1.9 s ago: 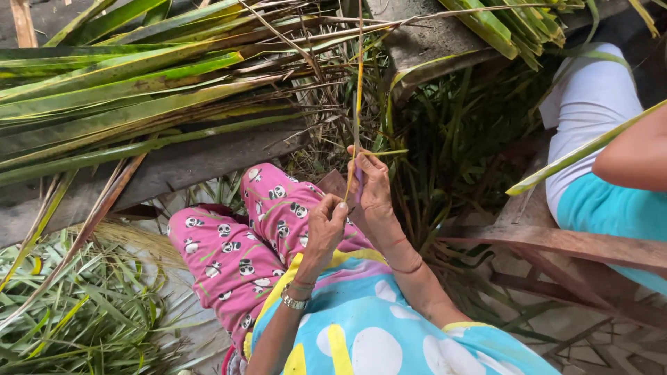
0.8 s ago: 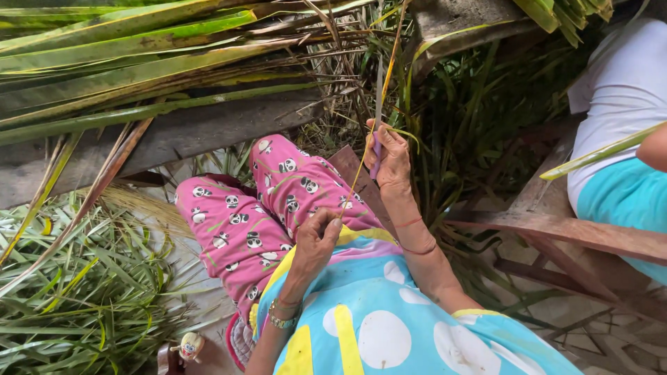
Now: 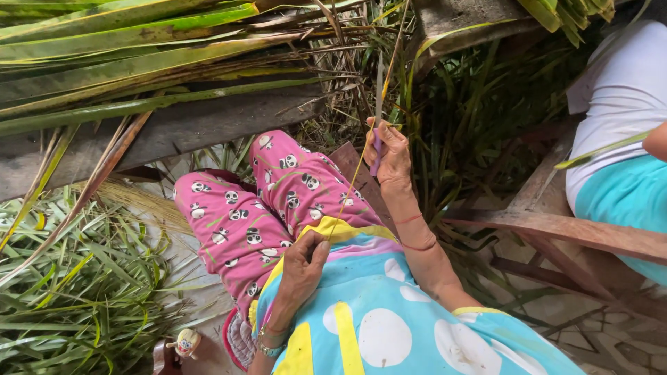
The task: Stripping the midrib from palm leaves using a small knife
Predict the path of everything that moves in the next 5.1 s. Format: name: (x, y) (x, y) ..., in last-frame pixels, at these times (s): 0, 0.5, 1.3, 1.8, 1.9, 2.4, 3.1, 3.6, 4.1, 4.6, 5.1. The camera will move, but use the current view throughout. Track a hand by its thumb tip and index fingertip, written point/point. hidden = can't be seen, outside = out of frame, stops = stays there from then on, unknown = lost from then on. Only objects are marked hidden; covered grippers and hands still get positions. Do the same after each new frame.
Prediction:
small knife with purple handle: (378, 117) (374, 116) (375, 115) (367, 117) (370, 115) (398, 106) (404, 139) (386, 166) (377, 141) (371, 153) (338, 169)
thin yellow palm leaf midrib: (377, 112) (369, 127) (362, 140) (351, 156) (351, 162) (342, 190) (282, 157) (337, 137) (388, 122) (383, 126) (371, 124)
left hand: (325, 242)/(328, 250) (319, 249)/(318, 258) (335, 199)/(340, 201) (314, 233)/(319, 236) (315, 240)/(319, 243) (291, 267)/(290, 276) (264, 248)/(267, 251) (325, 179)/(329, 179) (333, 200)/(338, 202) (327, 201)/(331, 203) (333, 184)/(337, 185)
right hand: (382, 121)/(370, 119) (377, 122)/(365, 120) (376, 119)/(367, 116) (369, 123)/(359, 122) (374, 119)/(365, 118) (402, 106)/(389, 106) (392, 135)/(410, 131) (380, 153)/(372, 139) (376, 145)/(368, 138) (368, 153)/(361, 145) (346, 181)/(343, 172)

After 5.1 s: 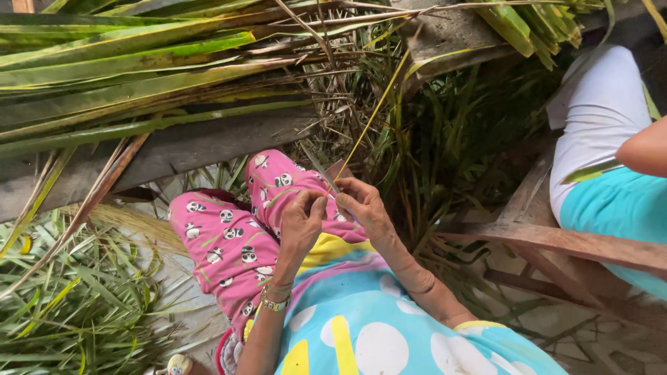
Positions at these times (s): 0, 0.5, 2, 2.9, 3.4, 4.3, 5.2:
small knife with purple handle: (329, 183) (330, 182) (328, 185) (342, 173) (363, 156) (349, 169) (384, 138)
thin yellow palm leaf midrib: (360, 141) (358, 141) (358, 148) (357, 147) (360, 154) (352, 161) (361, 166)
left hand: (325, 198)/(328, 199) (327, 193)/(331, 194) (329, 195)/(334, 195) (327, 206)/(332, 209) (317, 225)/(323, 228) (313, 235)/(318, 242) (288, 259)/(292, 255)
right hand: (337, 195)/(334, 186) (338, 197)/(336, 183) (333, 200)/(331, 184) (342, 187)/(336, 177) (359, 163)/(352, 157) (349, 179)/(340, 173) (381, 146)/(371, 142)

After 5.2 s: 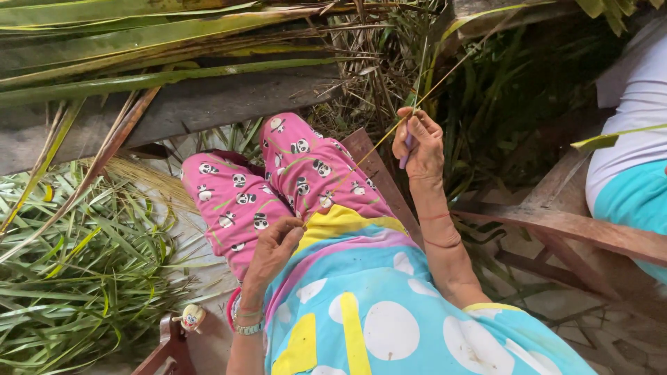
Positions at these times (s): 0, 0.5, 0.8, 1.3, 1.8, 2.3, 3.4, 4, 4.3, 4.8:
small knife with purple handle: (415, 107) (335, 170) (346, 155) (376, 133) (359, 139) (372, 136) (414, 106) (364, 138) (353, 142) (367, 136)
thin yellow palm leaf midrib: (386, 136) (359, 136) (355, 143) (364, 147) (354, 152) (353, 160) (322, 195) (322, 168) (336, 165) (344, 170)
left hand: (302, 229)/(306, 226) (330, 184)/(334, 184) (327, 196)/(331, 196) (305, 227)/(308, 226) (319, 192)/(321, 189) (311, 217)/(313, 216) (277, 245)/(279, 247) (308, 198)/(311, 197) (324, 192)/(327, 194) (315, 212)/(319, 216)
right hand: (410, 116)/(400, 111) (337, 183)/(334, 172) (348, 168)/(346, 161) (374, 138)/(366, 132) (359, 151)/(352, 143) (370, 142)/(361, 135) (411, 107)/(402, 101) (368, 148)/(364, 132) (354, 159)/(352, 144) (368, 146)/(362, 130)

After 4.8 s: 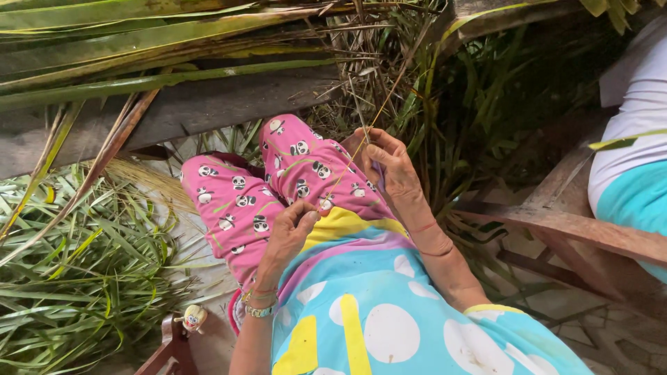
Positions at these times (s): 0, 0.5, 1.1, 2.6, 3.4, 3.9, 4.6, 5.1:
small knife with purple handle: (367, 138) (377, 131) (402, 110) (364, 133) (359, 134) (367, 136) (392, 117) (403, 120)
thin yellow palm leaf midrib: (344, 172) (346, 174) (334, 197) (266, 170) (316, 182) (327, 195) (333, 204) (320, 208)
left hand: (314, 214)/(319, 218) (313, 224)/(318, 230) (299, 250)/(299, 259) (301, 154)/(293, 154) (344, 161)/(344, 155) (352, 168)/(357, 170) (360, 174)/(362, 178) (349, 170)/(353, 177)
right hand: (368, 147)/(361, 131) (376, 140)/(369, 128) (401, 118)/(390, 107) (366, 146)/(360, 138) (358, 145)/(352, 140) (366, 145)/(363, 143) (388, 118)/(384, 119) (403, 123)/(400, 121)

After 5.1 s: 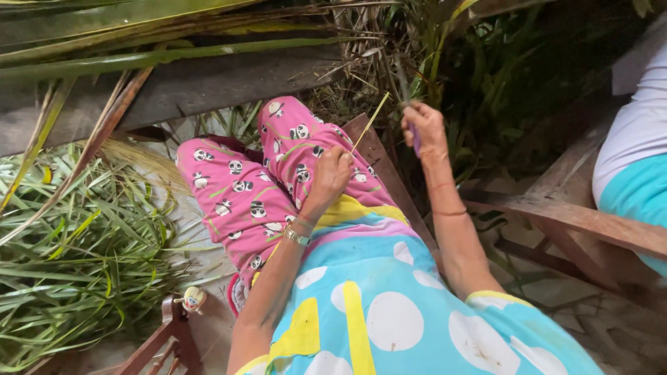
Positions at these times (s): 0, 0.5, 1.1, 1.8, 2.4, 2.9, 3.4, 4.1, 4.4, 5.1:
small knife with purple handle: (407, 104) (373, 125) (401, 109) (374, 130) (413, 110) (373, 127) (390, 118) (423, 105) (373, 126) (431, 101)
thin yellow palm leaf midrib: (319, 193) (331, 180) (333, 190) (336, 183) (334, 190) (339, 178) (339, 184) (336, 183) (340, 175) (335, 186)
left hand: (349, 155)/(353, 162) (360, 144)/(365, 152) (365, 154)/(367, 159) (365, 149)/(364, 153) (365, 158)/(363, 159) (367, 148)/(365, 151) (366, 149)/(368, 155) (363, 147)/(364, 153) (366, 147)/(365, 151) (366, 156)/(364, 158)
right hand: (407, 108)/(404, 105) (374, 132)/(372, 127) (400, 109)/(394, 110) (373, 135)/(370, 133) (412, 103)/(407, 104) (376, 138)/(374, 130) (386, 120)/(382, 118) (416, 102)/(411, 100) (376, 136)/(373, 130) (424, 97)/(420, 99)

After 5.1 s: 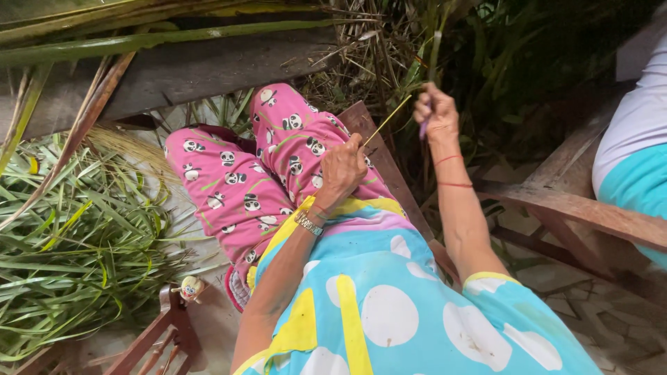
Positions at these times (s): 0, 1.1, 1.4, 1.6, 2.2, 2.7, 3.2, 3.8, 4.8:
small knife with purple handle: (430, 89) (401, 96) (415, 97) (370, 121) (393, 104) (384, 110) (380, 112) (422, 87) (407, 87)
thin yellow palm leaf midrib: (331, 179) (337, 179) (336, 174) (337, 169) (340, 177) (341, 167) (339, 170) (334, 173) (332, 168)
left hand: (363, 148)/(361, 150) (364, 143)/(363, 148) (362, 140)/(365, 148) (360, 136)/(363, 143) (365, 145)/(364, 148) (363, 134)/(366, 139) (361, 137)/(367, 142) stops
right hand: (424, 85)/(419, 87) (400, 94)/(395, 96) (409, 98)/(405, 96) (371, 130)/(370, 126) (394, 103)/(389, 105) (388, 119)/(383, 113) (378, 114)/(377, 115) (417, 83)/(410, 83) (406, 83)/(395, 81)

